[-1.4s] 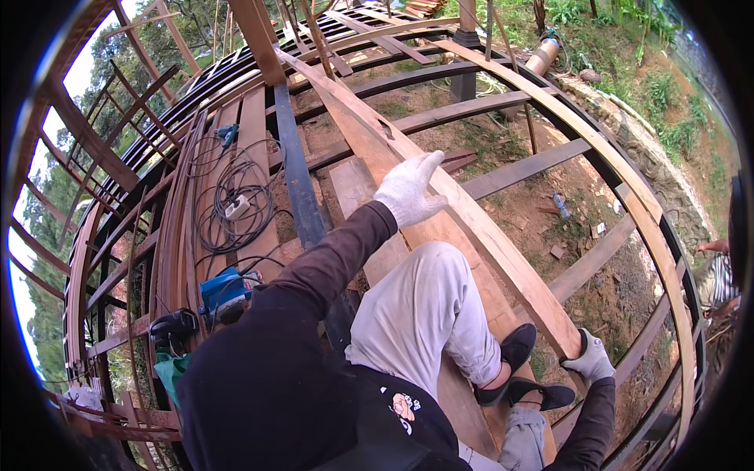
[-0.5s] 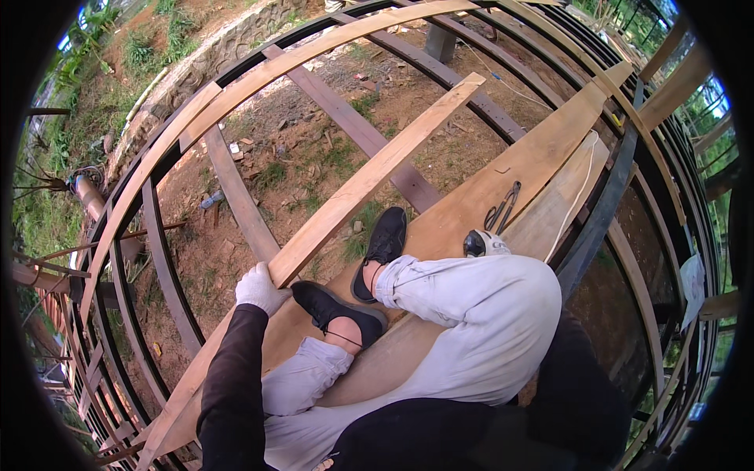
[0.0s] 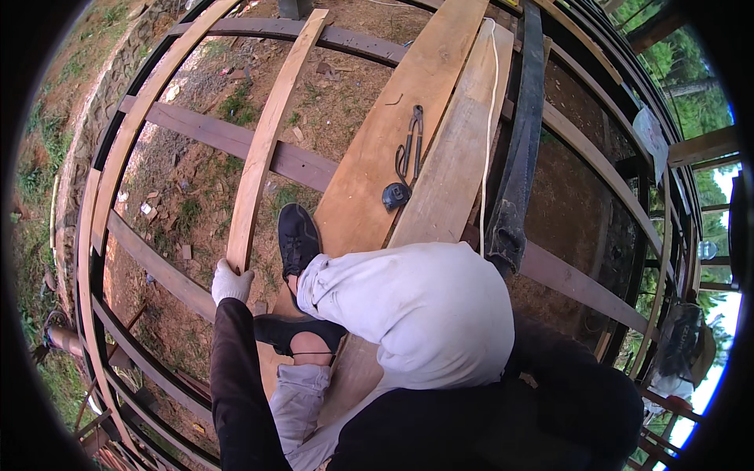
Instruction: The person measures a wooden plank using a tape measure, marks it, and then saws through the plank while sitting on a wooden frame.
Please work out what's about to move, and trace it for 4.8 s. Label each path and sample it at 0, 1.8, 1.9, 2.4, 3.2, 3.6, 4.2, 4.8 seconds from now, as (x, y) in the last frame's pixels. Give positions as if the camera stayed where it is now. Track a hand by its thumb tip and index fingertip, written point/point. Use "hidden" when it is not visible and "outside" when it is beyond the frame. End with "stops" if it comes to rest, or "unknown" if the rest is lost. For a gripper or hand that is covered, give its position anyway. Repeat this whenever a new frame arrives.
long narrow light wooden plank: (239, 247) outside stops
tape measure with black case and yellow blade: (396, 195) (352, 344) (363, 325) (326, 330) (326, 349) (322, 340) (324, 348) (332, 333)
left hand: (252, 269)/(230, 262) (370, 366)/(337, 344) (373, 353)/(355, 341) (342, 373)/(330, 359) (329, 384)/(323, 373) (326, 379)/(323, 369) (320, 379)/(323, 373) (319, 374)/(326, 370)
right hand: (433, 289)/(432, 261) (345, 356)/(312, 332) (339, 321)/(312, 299) (343, 364)/(323, 356) (205, 181)/(205, 183) (303, 335)/(300, 334) (293, 351)/(297, 353) (238, 161)/(237, 162)

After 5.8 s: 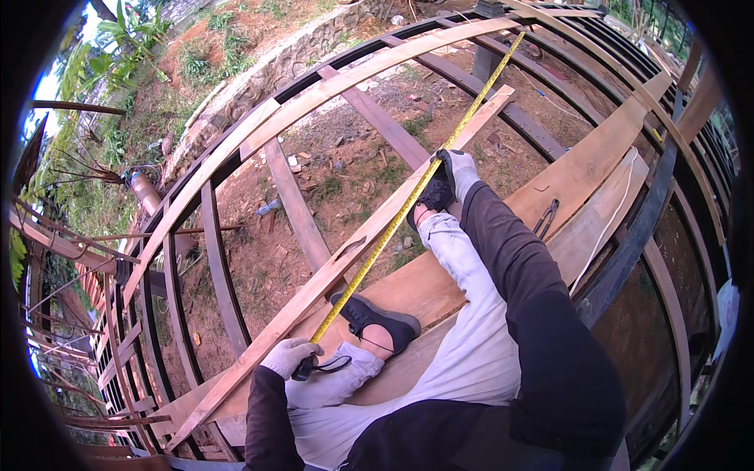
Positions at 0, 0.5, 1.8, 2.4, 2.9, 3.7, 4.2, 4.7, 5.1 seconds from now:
long narrow light wooden plank: (316, 290) (316, 290) (316, 290) (316, 290) (316, 290) (316, 290) (316, 290) (316, 290) (327, 309)
tape measure with black case and yellow blade: (303, 366) (282, 340) (265, 330) (256, 327) (260, 370) (257, 348) (256, 358) (236, 352) (234, 363)
left hand: (314, 349)/(319, 355) (290, 331)/(296, 330) (271, 310)/(273, 320) (262, 306)/(261, 313) (259, 360)/(255, 361) (252, 335)/(252, 341) (254, 342)/(256, 350) (228, 334)/(230, 340) (227, 343)/(231, 351)
right hand: (438, 151)/(433, 155) (411, 172)/(410, 175) (380, 192)/(392, 192) (551, 343)/(571, 318) (550, 321)/(568, 292) (502, 264)/(507, 237) (540, 278)/(546, 259) (397, 234)/(383, 215) (332, 292)/(319, 282)

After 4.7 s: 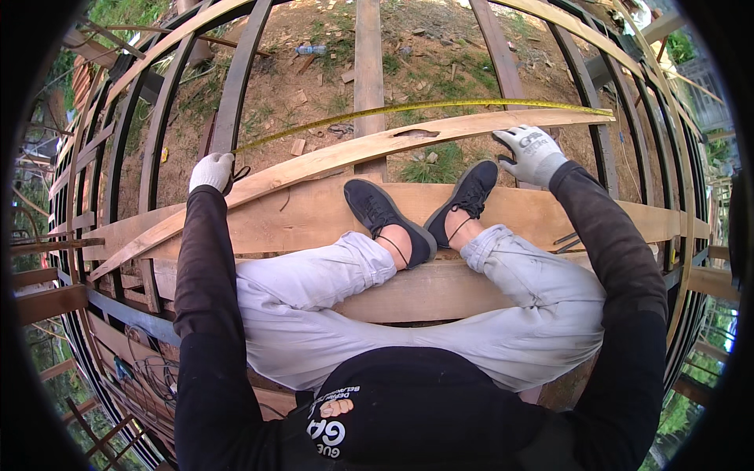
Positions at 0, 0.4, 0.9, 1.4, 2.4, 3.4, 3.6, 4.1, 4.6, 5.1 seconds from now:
long narrow light wooden plank: (348, 153) (344, 166) (378, 150) (330, 163) stops
tape measure with black case and yellow blade: (226, 183) (217, 196) (324, 172) (313, 177) (273, 185) stops
hand saw with black handle: hidden hidden hidden hidden (711, 262) (322, 188) (325, 188) (320, 187) (312, 189) (316, 165)
left hand: (228, 157)/(225, 165) (221, 169)/(220, 179) (341, 150)/(334, 162) (324, 161)/(309, 168) (277, 177)/(263, 179) (274, 181)/(259, 181) stops
right hand: (503, 161)/(499, 134) (373, 166)/(363, 148) (506, 133)/(502, 120) (558, 296)/(568, 286) (696, 273)/(722, 250) (331, 216)/(331, 184) (334, 217)/(335, 185) (332, 223)/(333, 187) (319, 221)/(324, 190) (321, 181)/(321, 153)

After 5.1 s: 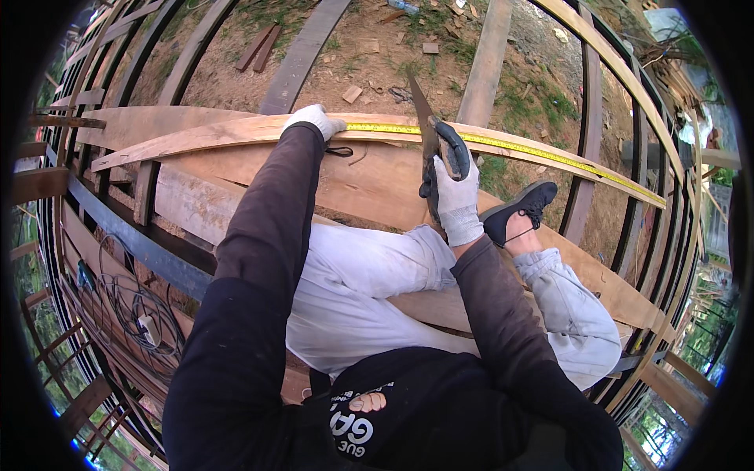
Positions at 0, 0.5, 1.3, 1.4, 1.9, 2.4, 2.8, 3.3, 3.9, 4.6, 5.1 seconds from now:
long narrow light wooden plank: (386, 128) (386, 128) (386, 128) (386, 128) (386, 128) (386, 128) (386, 128) (386, 128) (386, 128) (386, 128) (405, 127)
tape measure with black case and yellow blade: (335, 131) (334, 131) (335, 130) (334, 130) (333, 133) (328, 141) (434, 210) (457, 243) (460, 236) (377, 214) (332, 203)
hand saw with black handle: (431, 139) (426, 142) (424, 142) (423, 142) (440, 165) (501, 198) (565, 219) (573, 228) (568, 226) (551, 221) (527, 224)
left hand: (341, 125)/(320, 118) (341, 125)/(320, 116) (343, 124)/(322, 119) (342, 124)/(321, 118) (338, 123)/(319, 115) (345, 129)/(323, 105) (463, 200)/(453, 197) (485, 232)/(470, 225) (474, 226)/(461, 220) (354, 151)/(348, 138) (370, 143)/(373, 115)
right hand: (432, 159)/(442, 129) (427, 159)/(437, 129) (423, 159)/(432, 131) (423, 159)/(431, 131) (437, 195)/(450, 160) (504, 255)/(524, 228) (544, 282)/(570, 256) (546, 289)/(574, 265) (538, 287)/(564, 261) (532, 286)/(553, 253) (510, 295)/(531, 260)

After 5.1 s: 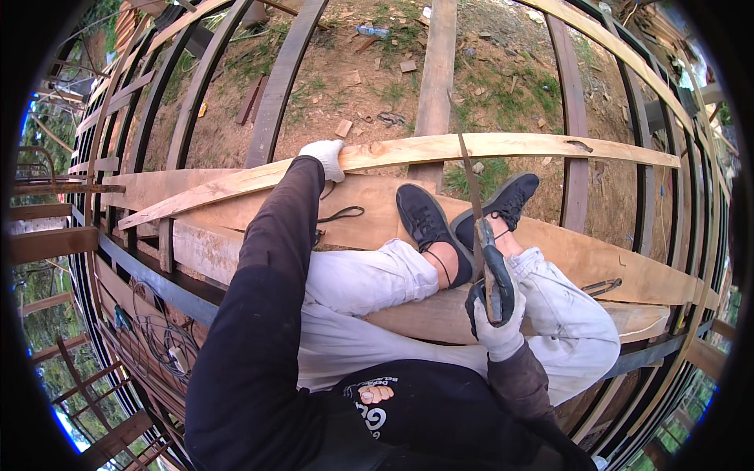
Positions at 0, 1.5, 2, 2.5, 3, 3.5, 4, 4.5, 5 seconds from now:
long narrow light wooden plank: (383, 153) (422, 213) (411, 218) (415, 220) (410, 211) (438, 175) (423, 165) (432, 173) (437, 175)
hand saw with black handle: (481, 224) (602, 300) (592, 190) (544, 151) (590, 155) (658, 208) (518, 247) (522, 260) (516, 262)
left hand: (338, 176)/(340, 150) (361, 304)/(351, 252) (352, 297)/(349, 254) (350, 299)/(347, 253) (385, 281)/(393, 230) (444, 224)/(447, 180) (453, 153)/(439, 145) (460, 150)/(451, 146) (475, 168)/(456, 150)
right hand: (475, 302)/(492, 261) (571, 315)/(592, 299) (519, 251)/(523, 213) (512, 239)/(508, 206) (551, 232)/(557, 188) (618, 267)/(655, 238) (522, 307)/(533, 283) (525, 319)/(541, 291) (516, 325)/(535, 298)

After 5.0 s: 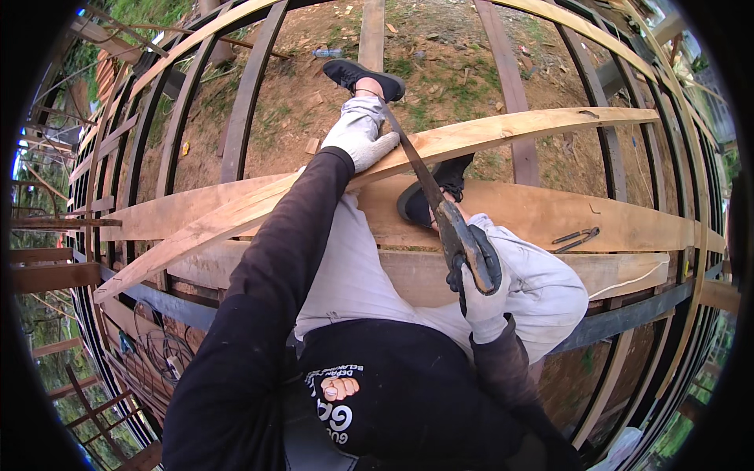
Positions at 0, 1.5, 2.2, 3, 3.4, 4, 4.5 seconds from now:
hand saw with black handle: (442, 206) (423, 186) (408, 162) (404, 153) (435, 233) (402, 158) (430, 237)
left hand: (395, 136)/(381, 127) (390, 142)/(378, 120) (389, 145)/(376, 132) (379, 181)/(371, 121) (376, 179)/(370, 132) (373, 190)/(372, 125) (373, 193)/(368, 146)
right hand: (460, 269)/(474, 239) (440, 242)/(455, 212) (430, 213)/(445, 186) (415, 191)/(429, 163) (450, 286)/(461, 253) (414, 199)/(427, 171) (441, 289)/(455, 255)

